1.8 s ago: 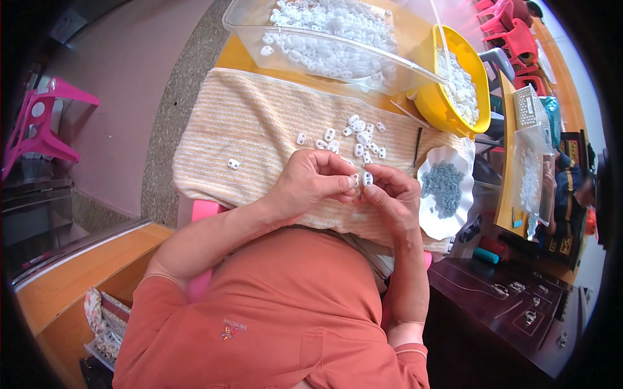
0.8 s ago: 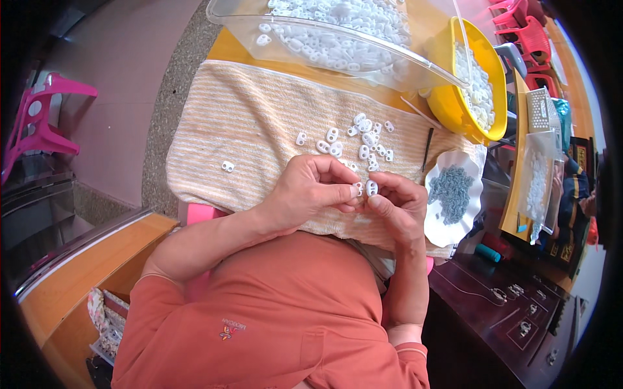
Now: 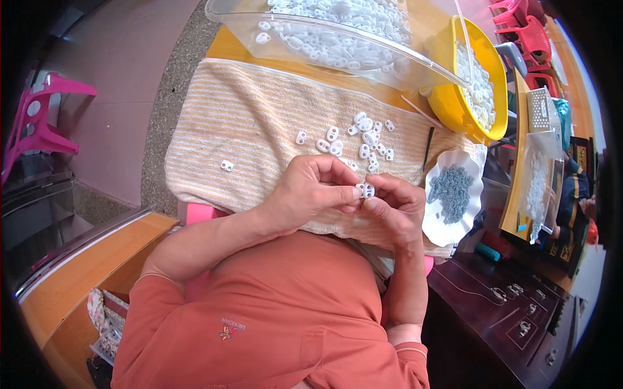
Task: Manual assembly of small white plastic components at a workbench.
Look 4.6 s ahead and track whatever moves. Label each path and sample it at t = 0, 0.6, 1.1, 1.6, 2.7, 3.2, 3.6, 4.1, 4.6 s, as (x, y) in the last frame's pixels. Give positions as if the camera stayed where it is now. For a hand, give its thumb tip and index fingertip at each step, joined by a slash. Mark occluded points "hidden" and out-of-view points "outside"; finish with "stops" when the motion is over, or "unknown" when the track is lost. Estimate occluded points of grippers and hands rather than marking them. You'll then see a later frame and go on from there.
white plastic cord-lock housing: (369, 191) (369, 192) (368, 193) (367, 194) (371, 206) (370, 204) (408, 177) hidden hidden
small white plastic insert: (360, 190) (361, 192) (361, 193) (361, 194) (367, 206) (368, 204) hidden hidden hidden
left hand: (356, 191)/(357, 183) (356, 191)/(358, 186) (357, 193)/(358, 187) (356, 195)/(358, 189) (364, 204)/(358, 201) (365, 208)/(360, 206) (365, 199)/(365, 195) (351, 170)/(348, 164) (321, 133)/(316, 124)
right hand: (367, 202)/(368, 178) (367, 204)/(366, 179) (366, 204)/(367, 181) (365, 204)/(366, 181) (364, 217)/(369, 191) (362, 218)/(368, 194) (406, 182)/(413, 174) (422, 163)/(424, 153) (370, 180)/(369, 169)

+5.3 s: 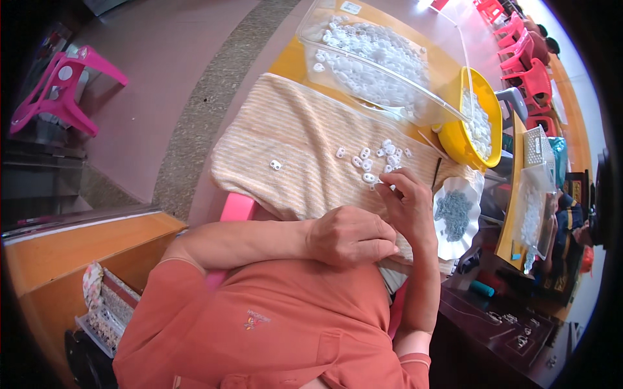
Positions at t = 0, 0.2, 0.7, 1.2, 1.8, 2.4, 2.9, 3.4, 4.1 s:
left hand: (384, 251)/(387, 246) (387, 237)/(386, 234) (383, 206)/(383, 204) (377, 193)/(377, 191) (286, 164)/(286, 154) (275, 165)/(273, 161) (298, 170)/(303, 168) (362, 203)/(365, 199) (391, 209)/(391, 208)
right hand: (386, 188)/(387, 179) (395, 187)/(396, 178) (407, 191)/(410, 182) (411, 188)/(414, 180) (440, 221)/(442, 214) (452, 232)/(454, 225) (452, 241)/(457, 235) (446, 233)/(447, 227) (448, 225)/(449, 220)

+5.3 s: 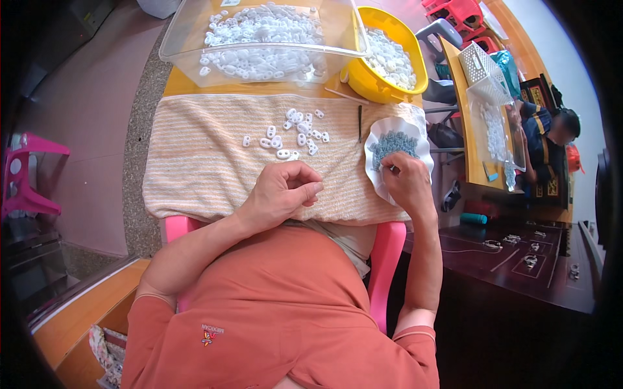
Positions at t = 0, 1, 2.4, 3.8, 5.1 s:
right hand: (390, 167)/(387, 162) (388, 166)/(388, 162) (341, 183)/(344, 172) (339, 179)/(337, 176) (330, 184)/(330, 181)

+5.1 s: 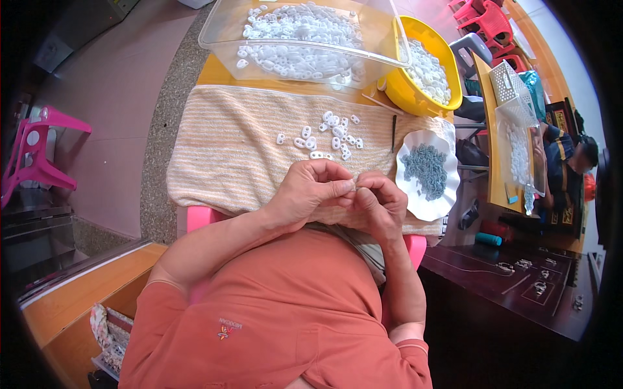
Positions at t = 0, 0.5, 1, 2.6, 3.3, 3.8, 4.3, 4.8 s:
small white plastic insert: (352, 184) (353, 184) (353, 184) (351, 189) (351, 187) (350, 183) (348, 175) (341, 161)
tiny metal spring: (356, 183) (356, 183) (356, 183) (355, 187) (355, 185) (354, 181) (353, 173) (346, 159)
left hand: (348, 184)/(350, 178) (348, 186)/(354, 178) (348, 185)/(353, 179) (348, 189)/(354, 183) (348, 187)/(351, 183) (348, 185)/(351, 177) (342, 178)/(346, 171) (334, 163)/(338, 156)
right hand: (359, 191)/(360, 187) (360, 189)/(360, 185) (360, 188)/(360, 185) (358, 190)/(357, 188) (359, 190)/(359, 187) (368, 178)/(367, 177) (338, 152)/(341, 142) (346, 166)/(343, 144)

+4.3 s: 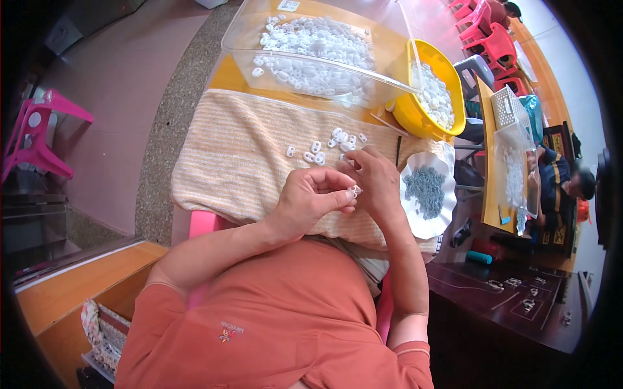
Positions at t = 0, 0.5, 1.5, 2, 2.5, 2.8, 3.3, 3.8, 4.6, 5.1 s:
small white plastic insert: (354, 192) (348, 177) (345, 175) (347, 180) (347, 181) (347, 180) (346, 183) stops
white plastic cord-lock housing: (344, 158) (350, 163) (362, 172) (357, 181) (353, 181) (356, 178) (359, 181) (360, 181) (356, 185) (355, 187)
tiny metal spring: (359, 190) (353, 176) hidden hidden hidden hidden hidden hidden hidden hidden
left hand: (349, 195)/(352, 187) (342, 180)/(346, 173) (339, 178)/(342, 171) (343, 181)/(346, 175) (343, 181)/(345, 176) (342, 181)/(345, 176) (344, 185)/(346, 177) (344, 185)/(347, 179) (346, 188)/(350, 182) (345, 189)/(350, 184)
right hand: (345, 169)/(348, 159) (350, 182)/(349, 161) (362, 178)/(361, 166) (359, 186)/(355, 173) (353, 191)/(351, 173) (358, 187)/(355, 171) (360, 188)/(357, 171) (362, 189)/(358, 172) (358, 194)/(354, 177) (356, 196)/(353, 179)

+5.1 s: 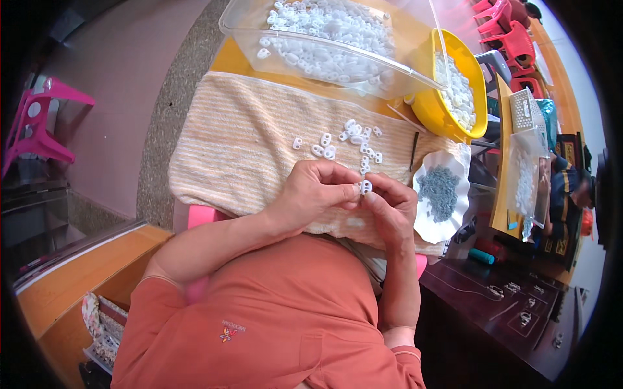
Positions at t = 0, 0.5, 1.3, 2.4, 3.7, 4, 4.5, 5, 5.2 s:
small white plastic insert: (360, 187) (360, 189) (366, 201) hidden hidden hidden hidden hidden hidden
white plastic cord-lock housing: (366, 187) (366, 189) (370, 200) (386, 189) hidden hidden hidden hidden hidden
left hand: (356, 189)/(362, 183) (356, 190)/(361, 183) (363, 201)/(358, 200) stops
right hand: (367, 196)/(365, 177) (367, 201)/(366, 181) (369, 211)/(366, 187) (387, 192)/(391, 183) (450, 78)/(451, 74) (459, 87)/(460, 83) (372, 146)/(373, 134) (372, 150)/(372, 140) (375, 143)/(375, 129)

